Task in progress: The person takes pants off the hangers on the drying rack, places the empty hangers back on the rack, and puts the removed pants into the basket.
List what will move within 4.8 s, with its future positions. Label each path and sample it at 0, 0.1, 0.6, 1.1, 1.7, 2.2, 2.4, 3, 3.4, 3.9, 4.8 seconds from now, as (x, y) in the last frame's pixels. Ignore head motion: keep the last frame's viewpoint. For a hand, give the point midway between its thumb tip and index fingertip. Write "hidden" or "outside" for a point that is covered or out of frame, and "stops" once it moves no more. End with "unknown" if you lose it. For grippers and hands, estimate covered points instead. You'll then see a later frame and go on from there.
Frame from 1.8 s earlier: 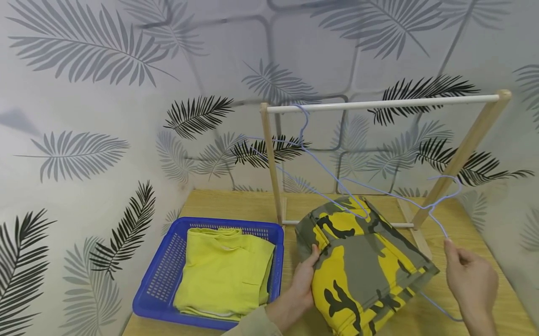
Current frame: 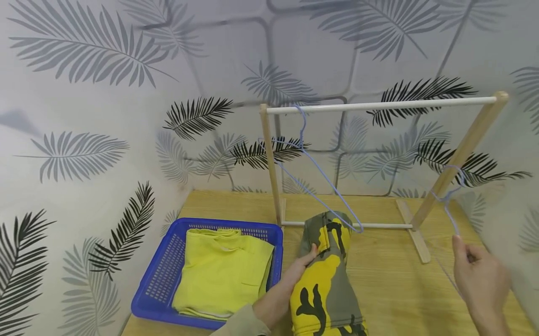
yellow and grey camouflage pants: (330, 278) (324, 277) (306, 273) (292, 269) (273, 263) (263, 252) (254, 245) (236, 247) (229, 253) (221, 254) (215, 260)
left hand: (319, 242) (316, 242) (300, 237) (287, 232) (267, 221) (260, 212) (254, 205) (234, 203) (221, 212) (202, 213) (207, 222)

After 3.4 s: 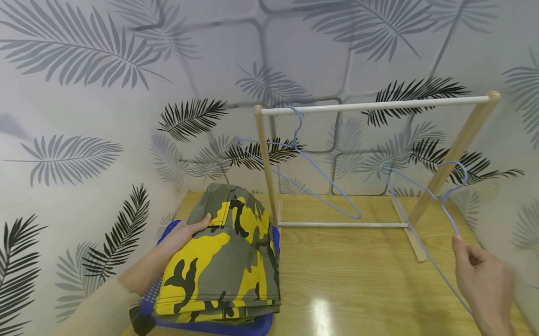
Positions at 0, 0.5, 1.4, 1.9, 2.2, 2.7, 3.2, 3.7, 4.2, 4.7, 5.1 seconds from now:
yellow and grey camouflage pants: (225, 255) (217, 256) (211, 262) (211, 264) (211, 265) (211, 267) (212, 267) (213, 268) stops
left hand: (217, 214) (198, 215) (203, 225) (200, 229) (197, 229) (190, 226) (202, 225) (229, 254) (234, 270) stops

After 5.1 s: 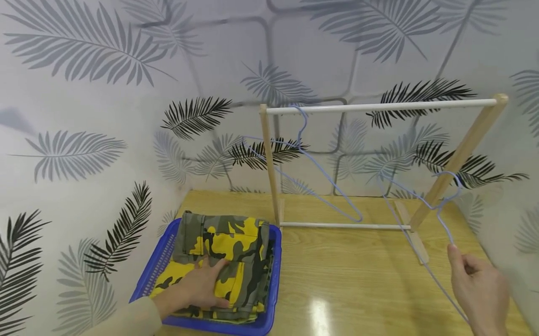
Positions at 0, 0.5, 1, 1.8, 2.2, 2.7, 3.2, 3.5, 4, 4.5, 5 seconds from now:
left hand: (235, 271) (242, 252) (264, 241) (266, 254) (266, 258) (263, 254) (235, 232) (230, 232) (229, 235) (226, 243) (228, 245)

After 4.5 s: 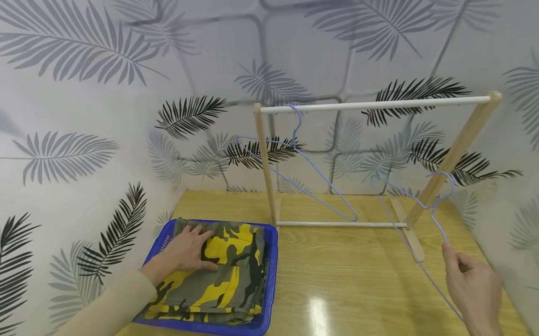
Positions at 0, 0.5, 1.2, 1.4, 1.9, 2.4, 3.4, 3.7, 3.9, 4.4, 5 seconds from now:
light blue wire hanger: (422, 225) (423, 226) (421, 224) (421, 223) (420, 223) (416, 220) (416, 219) (416, 219) (415, 219) (414, 218) (412, 215)
left hand: (222, 243) (224, 245) (224, 245) (226, 241) (240, 227) (260, 209) (272, 180) (272, 179) (271, 177) (270, 177) (268, 175)
right hand: (433, 250) (433, 252) (431, 248) (431, 249) (430, 249) (428, 246) (427, 245) (427, 245) (426, 245) (426, 244) (423, 241)

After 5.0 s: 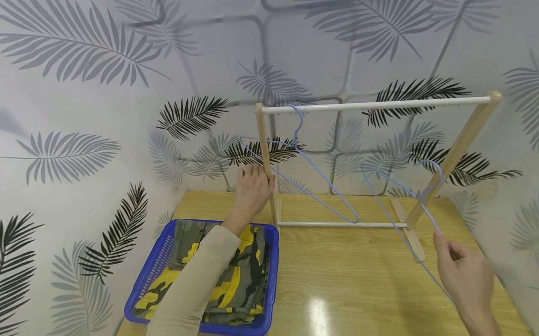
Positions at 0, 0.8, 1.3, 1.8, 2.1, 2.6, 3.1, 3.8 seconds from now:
light blue wire hanger: (413, 215) (407, 198) (403, 184) (404, 173) (404, 168) (401, 161) (395, 157) (388, 159)
right hand: (423, 240) (423, 227) (426, 219) (430, 204) (431, 199) (426, 187) (419, 179) (410, 176)

